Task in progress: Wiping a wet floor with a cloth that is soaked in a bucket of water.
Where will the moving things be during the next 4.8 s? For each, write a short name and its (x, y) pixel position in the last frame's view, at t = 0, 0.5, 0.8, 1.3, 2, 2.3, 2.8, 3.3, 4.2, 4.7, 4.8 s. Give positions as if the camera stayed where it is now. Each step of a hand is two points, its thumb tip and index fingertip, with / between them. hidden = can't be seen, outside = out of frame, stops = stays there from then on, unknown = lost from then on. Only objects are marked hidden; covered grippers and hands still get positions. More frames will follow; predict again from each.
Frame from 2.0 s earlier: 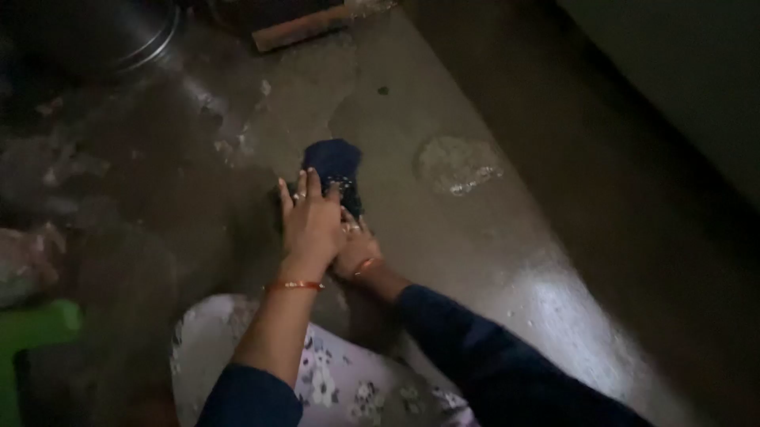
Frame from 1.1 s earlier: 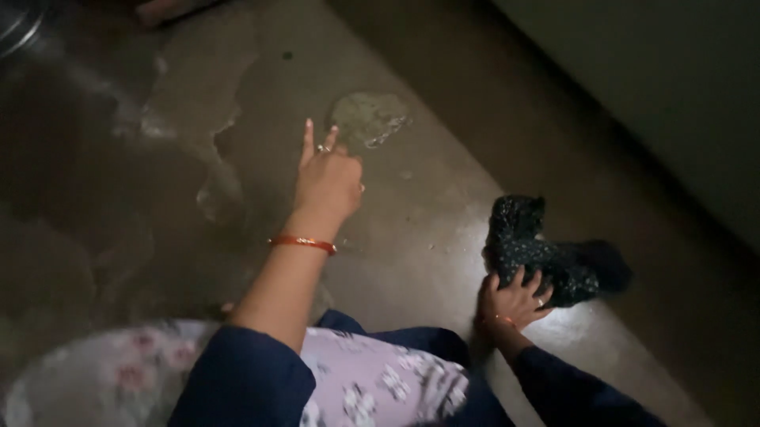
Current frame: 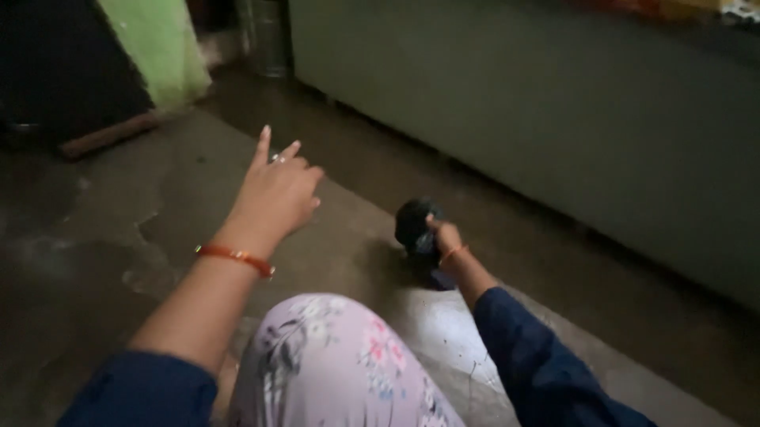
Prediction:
dark cleaning cloth: (418, 235) (515, 173) (585, 198) outside outside outside outside outside outside outside outside
left hand: (313, 205)/(313, 182) (374, 206)/(380, 181) (427, 218)/(441, 187) (652, 254)/(706, 207) outside outside outside outside outside outside outside
right hand: (427, 214)/(423, 223) (563, 116)/(537, 120) (636, 148)/(632, 152) outside outside outside outside outside outside outside outside

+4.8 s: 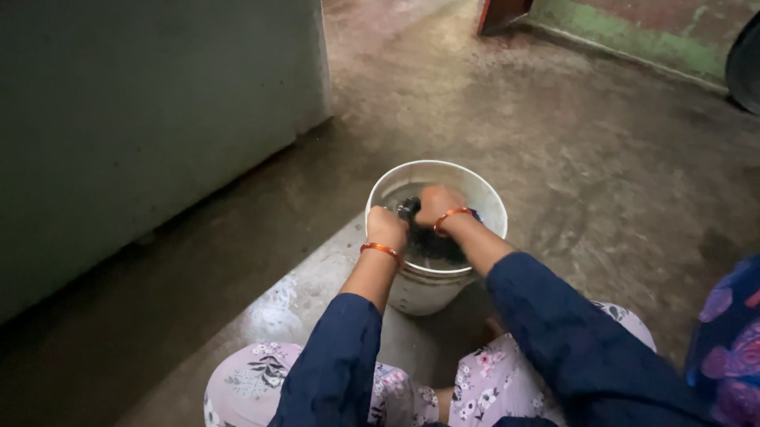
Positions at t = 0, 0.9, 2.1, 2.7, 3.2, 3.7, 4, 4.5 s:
dark cleaning cloth: (425, 230) (422, 222) (437, 229) (421, 214) (420, 209) (431, 219) (432, 222) (437, 202)
left hand: (398, 239)/(396, 238) (400, 242)/(402, 236) (411, 246)/(409, 242) (408, 218)/(407, 224) (403, 238)/(405, 231) (405, 229)/(406, 229) (410, 228)/(410, 229) (410, 174)/(441, 191)
right hand: (424, 215)/(428, 207) (427, 238)/(424, 218) (419, 222)/(421, 211) (422, 210)/(421, 192) (437, 230)/(434, 222) (429, 195)/(435, 173) (424, 221)/(426, 209) (437, 175)/(435, 160)

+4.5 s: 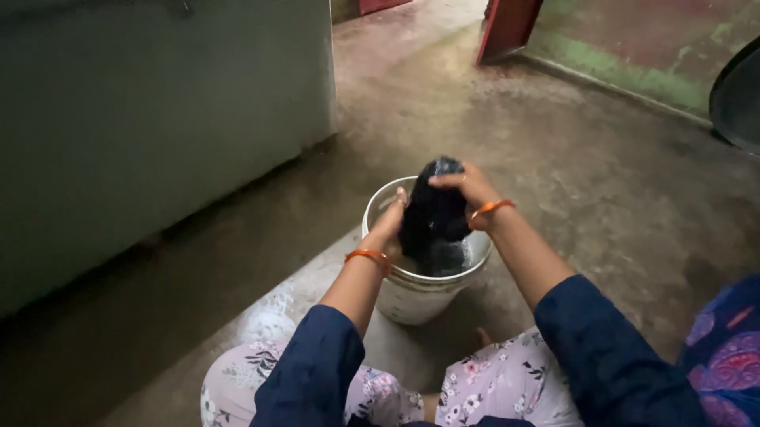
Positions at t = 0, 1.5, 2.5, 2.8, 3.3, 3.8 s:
dark cleaning cloth: (432, 215) (419, 220) (408, 217) (408, 215) (412, 221) (418, 217)
left hand: (407, 189)/(436, 207) (397, 194)/(420, 198) (394, 183)/(409, 190) (399, 183)/(394, 195) (407, 184)/(392, 184) (416, 185)/(414, 182)
right hand: (432, 188)/(430, 175) (434, 209)/(430, 188) (412, 245)/(405, 191) (403, 237)/(414, 202) (414, 243)/(412, 241) (417, 224)/(405, 227)

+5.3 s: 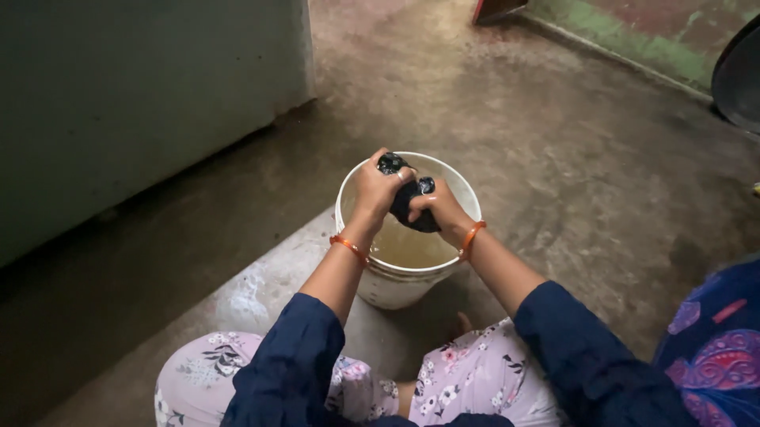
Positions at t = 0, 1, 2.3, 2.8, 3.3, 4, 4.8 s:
dark cleaning cloth: (408, 197) (390, 183) (390, 185) (385, 183) (367, 174) (353, 179) (342, 143)
white plastic bucket: (406, 231) (406, 231) (406, 231) (406, 231) (409, 205) (405, 175) (425, 96)
left hand: (408, 168)/(400, 167) (386, 155)/(395, 158) (385, 151)/(386, 152) (374, 146)/(377, 149) (338, 136)/(345, 138) (316, 151)/(327, 153) (301, 115)/(309, 119)
right hand: (414, 209)/(408, 200) (409, 184)/(399, 155) (400, 213)/(394, 203) (382, 202)/(381, 198) (397, 253)/(393, 222) (385, 211)/(401, 203) (388, 126)/(401, 118)

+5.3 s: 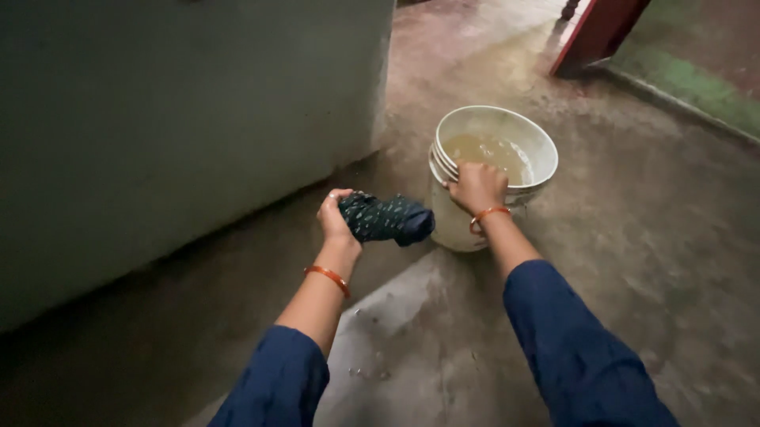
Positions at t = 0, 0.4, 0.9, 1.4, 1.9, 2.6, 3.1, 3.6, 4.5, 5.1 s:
dark cleaning cloth: (385, 219) (368, 196) (361, 162) (314, 136) (288, 159) (222, 182) (208, 216) (265, 222) (167, 356) (186, 361)
white plastic bucket: (488, 178) (469, 188) (469, 188) (469, 188) (469, 188) (469, 188) (469, 188) (469, 188) hidden hidden
left hand: (346, 193)/(353, 195) (324, 160)/(332, 162) (348, 146)/(313, 115) (273, 123)/(251, 108) (261, 137)/(242, 122) (188, 208)/(176, 191) (191, 129)/(197, 114) (207, 229)/(192, 220) outside outside
right hand: (443, 187)/(458, 169) (373, 169)/(358, 166) (371, 158)/(377, 137) (324, 98)/(314, 82) (273, 104)/(273, 90) (227, 39)/(226, 31) (205, 151)/(204, 137) (232, 100)/(217, 82) (225, 272)/(219, 271) (157, 389)/(148, 346)

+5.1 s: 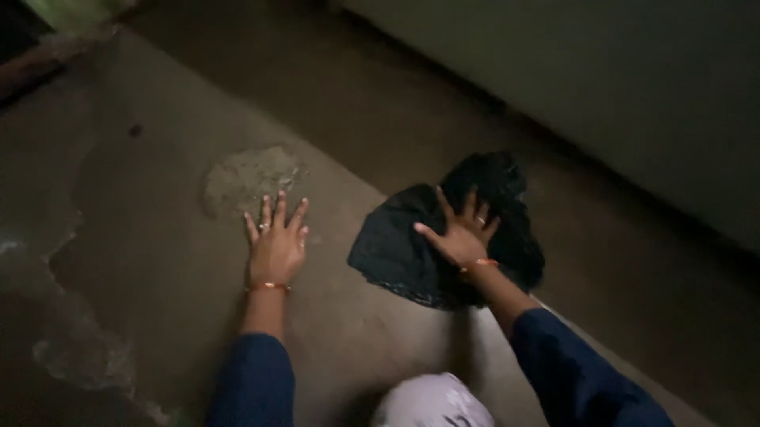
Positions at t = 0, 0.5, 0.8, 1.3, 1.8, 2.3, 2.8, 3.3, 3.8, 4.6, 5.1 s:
dark cleaning cloth: (445, 235) (342, 215) (519, 207) (258, 205) (461, 150) (441, 157) (409, 166) (453, 193) (479, 177) (381, 230) (583, 226)
left hand: (304, 233)/(302, 204) (272, 233)/(256, 199) (253, 243)/(233, 210) (237, 250)/(209, 215) (245, 250)/(217, 218) (246, 244)/(216, 214) (246, 241)/(226, 211) (224, 243)/(205, 213) (371, 181)/(371, 157) (421, 172)/(421, 153) (400, 159)/(406, 144)
right hand: (415, 230)/(438, 193) (342, 236)/(335, 204) (495, 206)/(526, 197) (229, 252)/(224, 219) (466, 153)/(473, 145) (393, 191)/(412, 192) (400, 182)/(413, 154) (401, 237)/(412, 216) (464, 205)/(483, 180) (370, 252)/(382, 218) (566, 227)/(597, 222)

